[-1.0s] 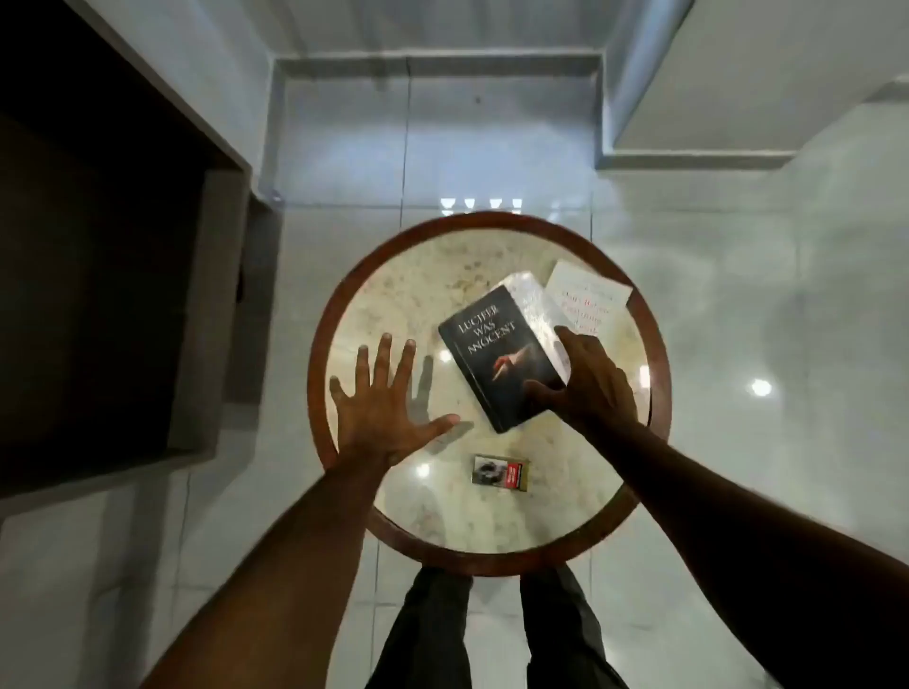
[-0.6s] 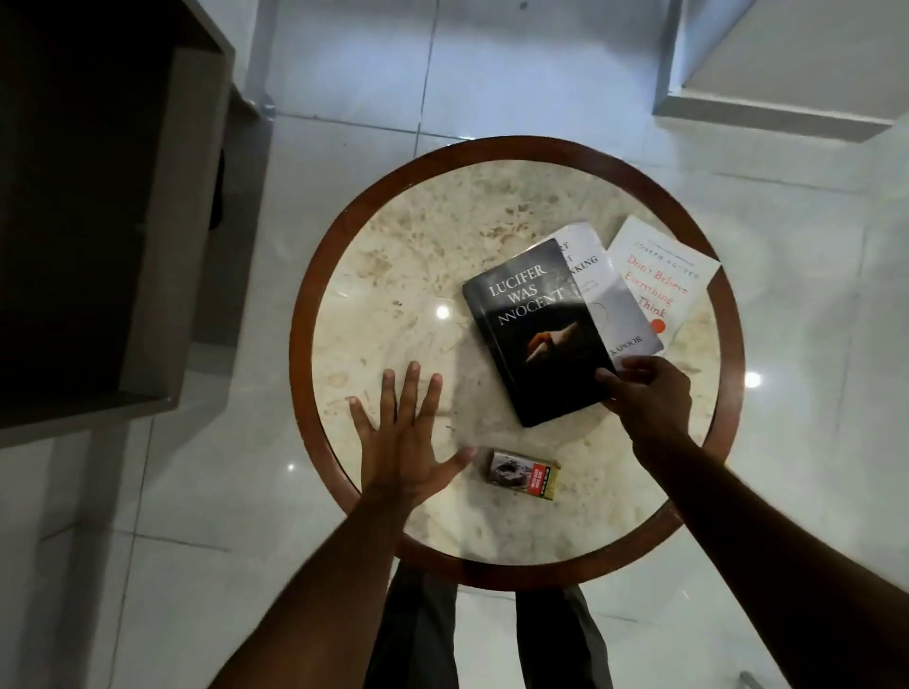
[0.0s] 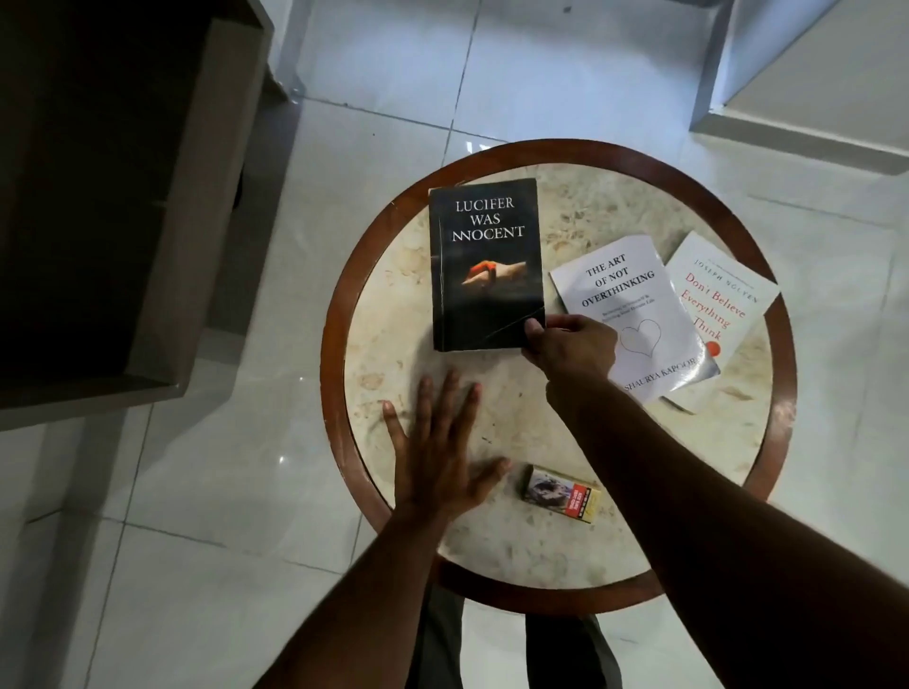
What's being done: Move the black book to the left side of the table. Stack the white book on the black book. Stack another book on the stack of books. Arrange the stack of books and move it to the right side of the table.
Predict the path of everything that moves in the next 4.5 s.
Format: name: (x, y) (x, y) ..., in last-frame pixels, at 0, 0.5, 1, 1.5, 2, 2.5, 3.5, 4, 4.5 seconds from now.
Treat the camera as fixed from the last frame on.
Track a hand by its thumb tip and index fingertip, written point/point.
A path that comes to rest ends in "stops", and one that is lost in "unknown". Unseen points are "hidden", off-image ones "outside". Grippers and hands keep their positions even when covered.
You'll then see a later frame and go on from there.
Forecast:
black book "Lucifer Was Innocent": (487, 264) (481, 273) (481, 273) hidden hidden hidden (518, 170) (513, 231) (551, 209)
white book "The Art of Not Overthinking": (633, 318) (621, 321) (561, 259) (484, 275) (482, 275) (490, 252) (509, 193) (505, 249) (548, 227)
white book with red title "Don't Believe Everything You Think": (714, 308) (714, 308) (714, 308) (714, 308) (697, 311) (483, 258) (501, 258) (499, 289) (548, 278)
left hand: (510, 457)/(472, 383) (509, 458)/(468, 384) (508, 458)/(467, 383) (509, 458)/(468, 384) (510, 457)/(470, 383) (510, 457)/(470, 382) (458, 264)/(431, 223) (443, 274)/(429, 242) (501, 269)/(490, 232)
right hand: (526, 321)/(538, 322) (642, 348)/(683, 308) (587, 310)/(615, 303) (534, 303)/(565, 304) (678, 358)/(721, 361) (518, 318)/(536, 291) (579, 244)/(578, 205) (580, 289)/(569, 253) (607, 292)/(610, 253)

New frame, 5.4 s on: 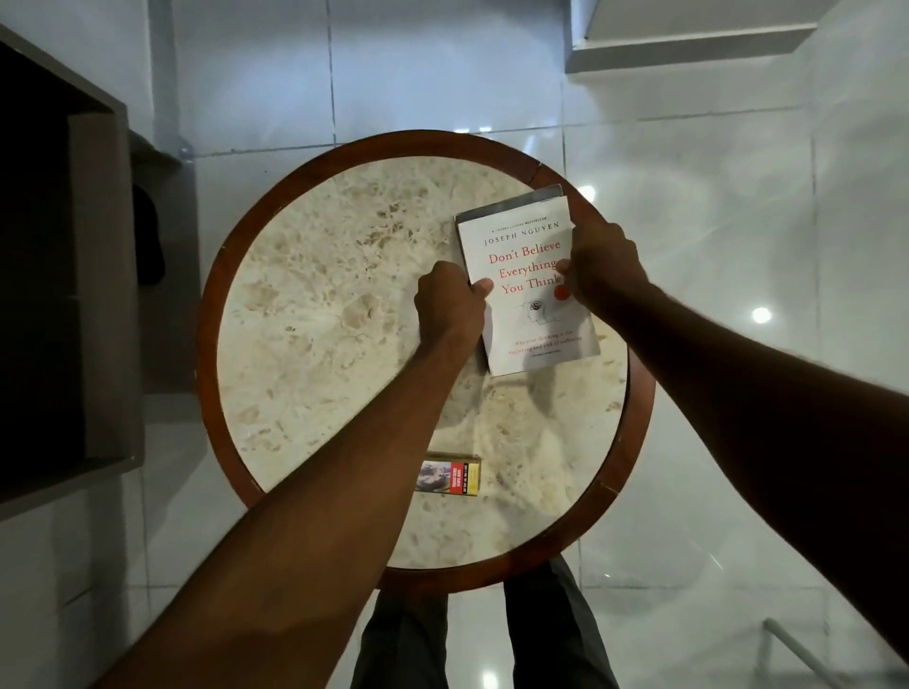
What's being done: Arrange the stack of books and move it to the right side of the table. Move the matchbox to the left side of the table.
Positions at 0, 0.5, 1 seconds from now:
small red and yellow matchbox: (446, 476) (433, 473) (407, 440)
left hand: (486, 281)/(467, 298) (407, 410)/(373, 354) (406, 408)/(371, 350)
right hand: (560, 261)/(545, 220) (469, 525)/(418, 457) (395, 464)/(384, 402)

